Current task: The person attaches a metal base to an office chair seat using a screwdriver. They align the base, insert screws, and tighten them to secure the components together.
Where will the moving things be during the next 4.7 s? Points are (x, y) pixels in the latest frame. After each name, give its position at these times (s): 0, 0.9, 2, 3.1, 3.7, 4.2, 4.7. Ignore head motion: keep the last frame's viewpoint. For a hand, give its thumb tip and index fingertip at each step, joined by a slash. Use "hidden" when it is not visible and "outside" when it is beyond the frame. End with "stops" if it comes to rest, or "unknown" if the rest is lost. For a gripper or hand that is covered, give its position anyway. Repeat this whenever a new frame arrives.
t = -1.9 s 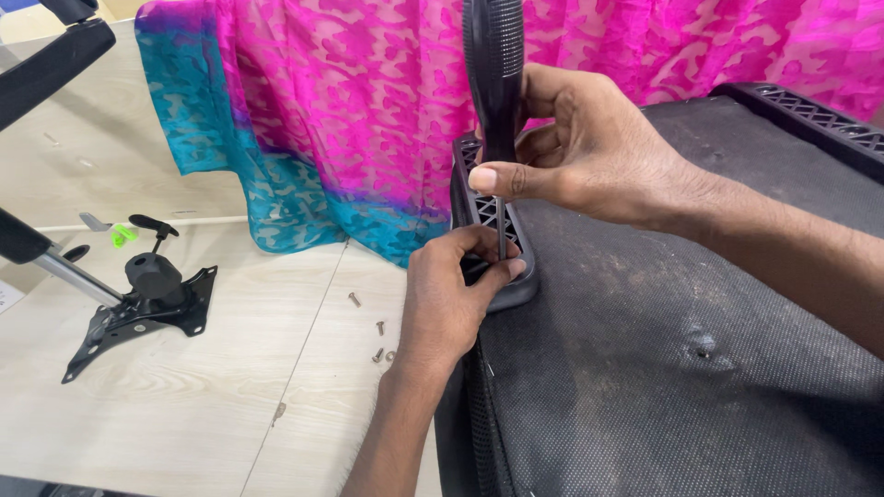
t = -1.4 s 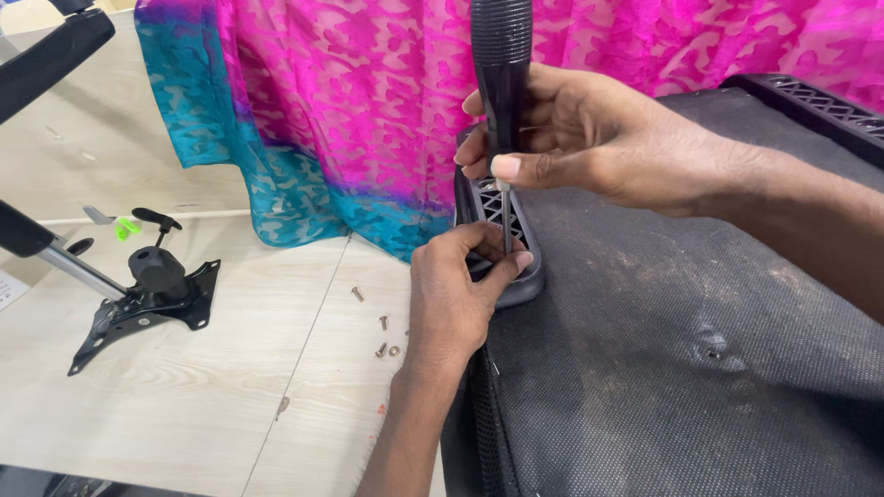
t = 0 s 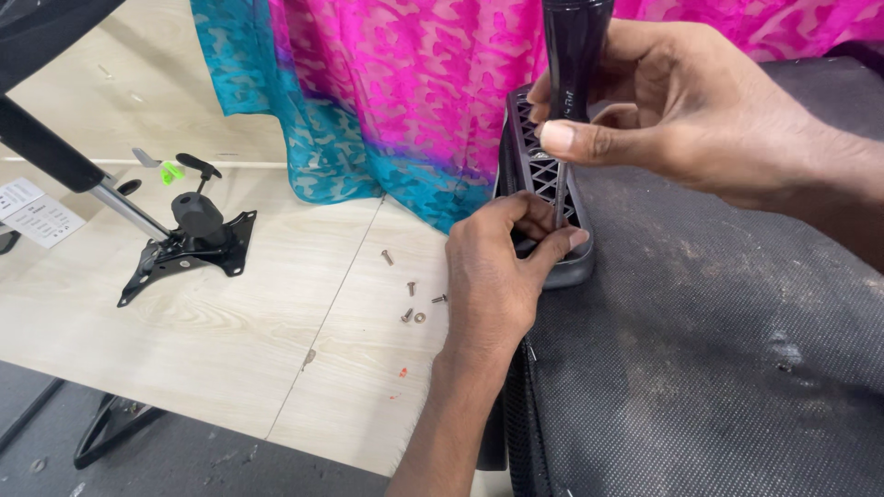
black-handled screwdriver: (569, 90) (570, 96) (570, 95) (578, 89) (582, 84) (587, 85) (593, 90)
right hand: (554, 151)/(535, 89) (570, 135)/(551, 85) (578, 144)/(548, 77) (571, 146)/(559, 56) (574, 143)/(563, 90) (579, 132)/(573, 90) (579, 134)/(567, 81)

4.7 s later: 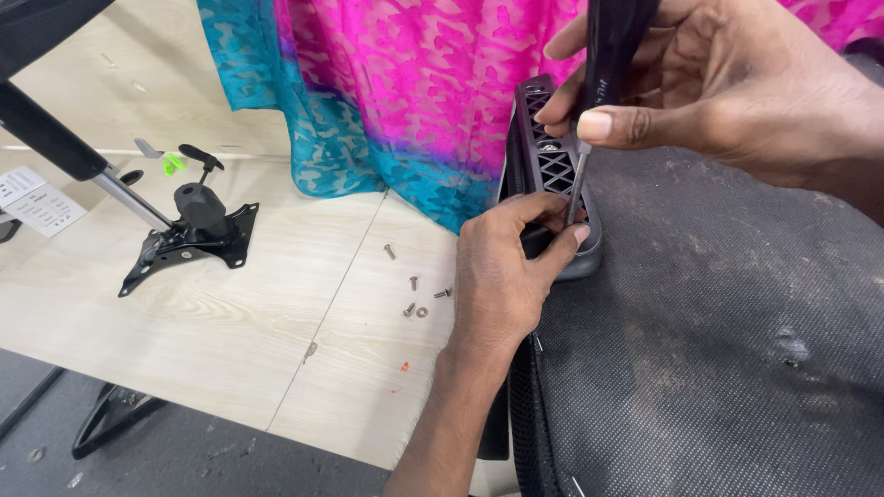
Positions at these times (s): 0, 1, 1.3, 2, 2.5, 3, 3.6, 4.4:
black-handled screwdriver: (601, 83) outside outside outside outside outside outside outside
left hand: (589, 233)/(575, 213) (591, 184)/(537, 101) (575, 122)/(540, 89) (571, 123)/(530, 80) (573, 118)/(536, 81) (576, 120)/(536, 81) (574, 121)/(534, 81) (555, 64)/(526, 65)
right hand: (586, 127)/(574, 74) outside outside outside outside outside outside outside

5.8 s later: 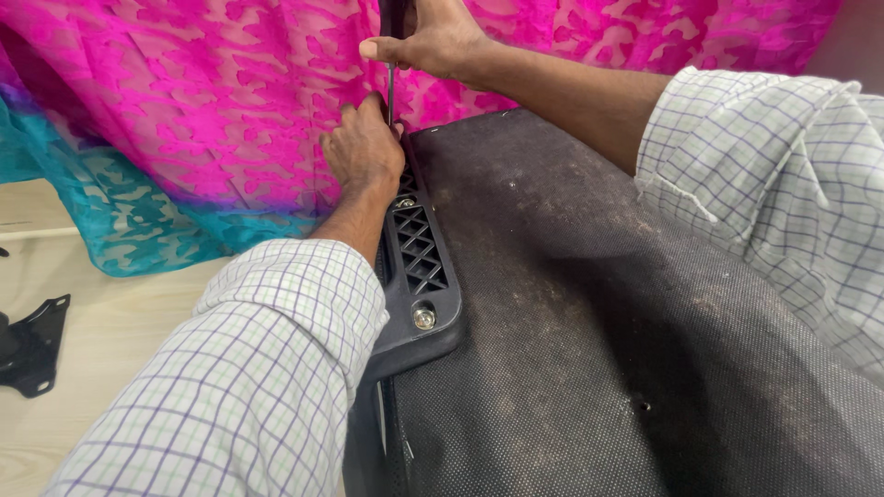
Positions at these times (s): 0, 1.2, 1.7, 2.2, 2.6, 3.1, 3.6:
black-handled screwdriver: (392, 28) (542, 80) (580, 361) (539, 333) (477, 321) (75, 446) outside
chair base with black metal mounting plate and gas cylinder: (14, 348) (14, 348) (14, 348) (14, 348) (14, 348) (14, 348) outside
left hand: (401, 124)/(381, 116) (347, 225)/(348, 225) (432, 282)/(392, 306) (419, 256)/(393, 275) (320, 271)/(298, 262) outside outside
right hand: (366, 51)/(391, 2) (543, 41)/(537, 60) (568, 406)/(587, 376) (526, 374)/(559, 345) (453, 384)/(501, 350) outside/(80, 457) outside

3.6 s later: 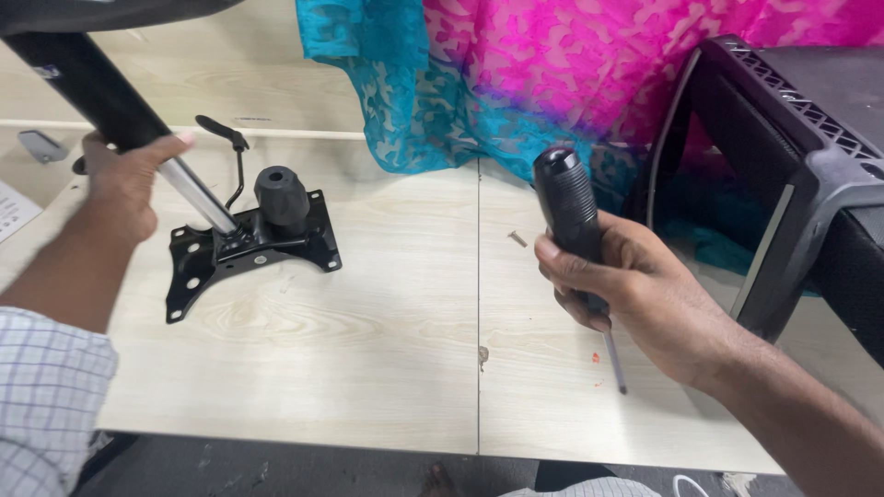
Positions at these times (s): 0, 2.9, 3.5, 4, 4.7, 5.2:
black-handled screwdriver: (581, 248) outside outside outside outside outside
chair base with black metal mounting plate and gas cylinder: (253, 235) (634, 177) outside outside outside outside
left hand: (190, 144)/(126, 124) outside outside outside outside outside
right hand: (537, 244)/(555, 272) outside outside outside outside outside

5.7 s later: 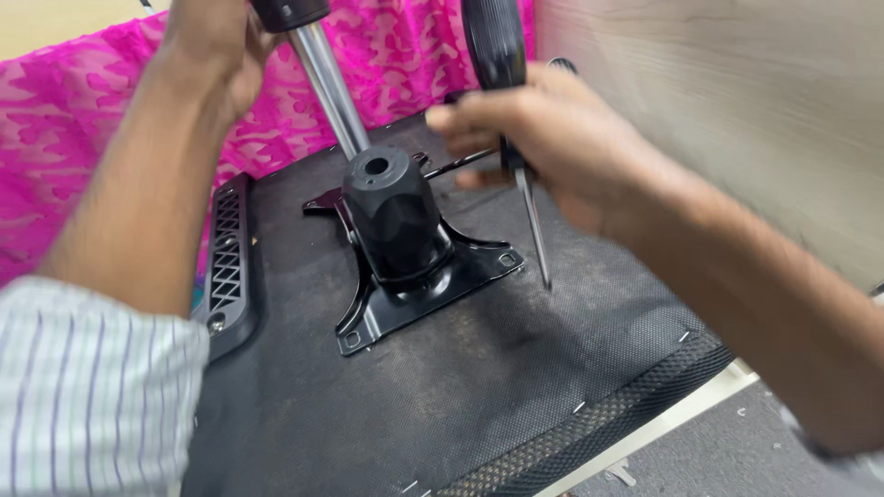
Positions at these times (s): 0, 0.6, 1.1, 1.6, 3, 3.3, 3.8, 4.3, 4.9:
black-handled screwdriver: (507, 104) (383, 84) (393, 94) (403, 98) (398, 84) (408, 68) (511, 134) (491, 141) (459, 138)
chair base with black metal mounting plate and gas cylinder: (391, 228) (395, 213) (402, 220) (417, 221) (417, 217) (416, 220) (409, 225) (418, 224) (418, 226)
left hand: outside (341, 267)/(318, 240) (369, 284)/(370, 265) (381, 295)/(377, 274) (385, 304)/(379, 275) (385, 303)/(377, 268) (374, 296)/(373, 266) (377, 292)/(363, 297) (373, 285)/(361, 295)
right hand: (441, 114)/(445, 124) (338, 118)/(368, 123) (352, 121)/(373, 117) (362, 120)/(392, 130) (363, 121)/(382, 129) (381, 97)/(416, 123) (490, 174)/(523, 153) (463, 169)/(499, 167) (454, 159)/(466, 153)

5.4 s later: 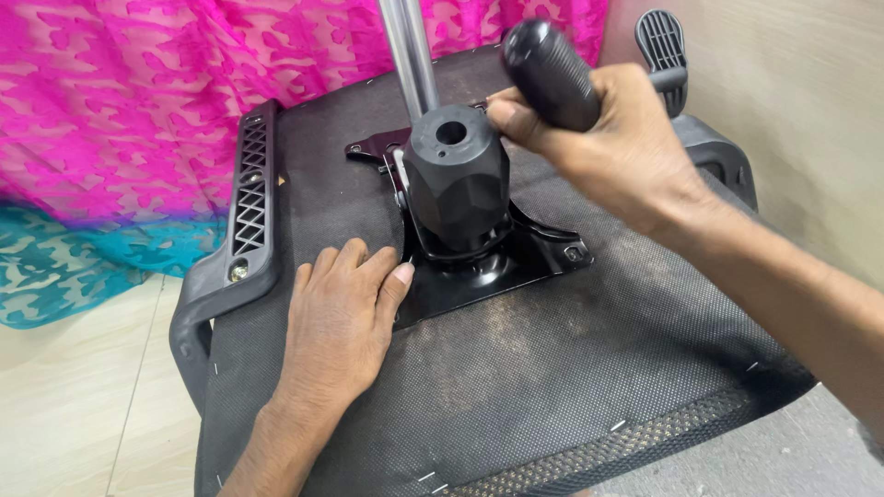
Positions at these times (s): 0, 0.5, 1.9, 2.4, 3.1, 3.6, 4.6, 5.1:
black-handled screwdriver: (564, 94) (546, 111) (535, 105) (541, 109) (626, 127) (604, 177) (476, 326) (520, 342)
chair base with black metal mounting plate and gas cylinder: (452, 207) (466, 215) (436, 214) (439, 216) (446, 207) (446, 209) (390, 238) (390, 238)
left hand: (407, 269)/(396, 270) (416, 276)/(409, 282) (398, 278)/(394, 262) (404, 272)/(406, 241) (398, 272)/(399, 238) (397, 270)/(399, 239) (237, 399)/(213, 386) (239, 393)/(230, 390)
right hand: (496, 123)/(501, 119) (457, 194)/(535, 192) (463, 202)/(549, 175) (464, 207)/(540, 186) (583, 177)/(600, 166) (559, 236)/(586, 216) (415, 389)/(464, 332) (465, 395)/(520, 358)

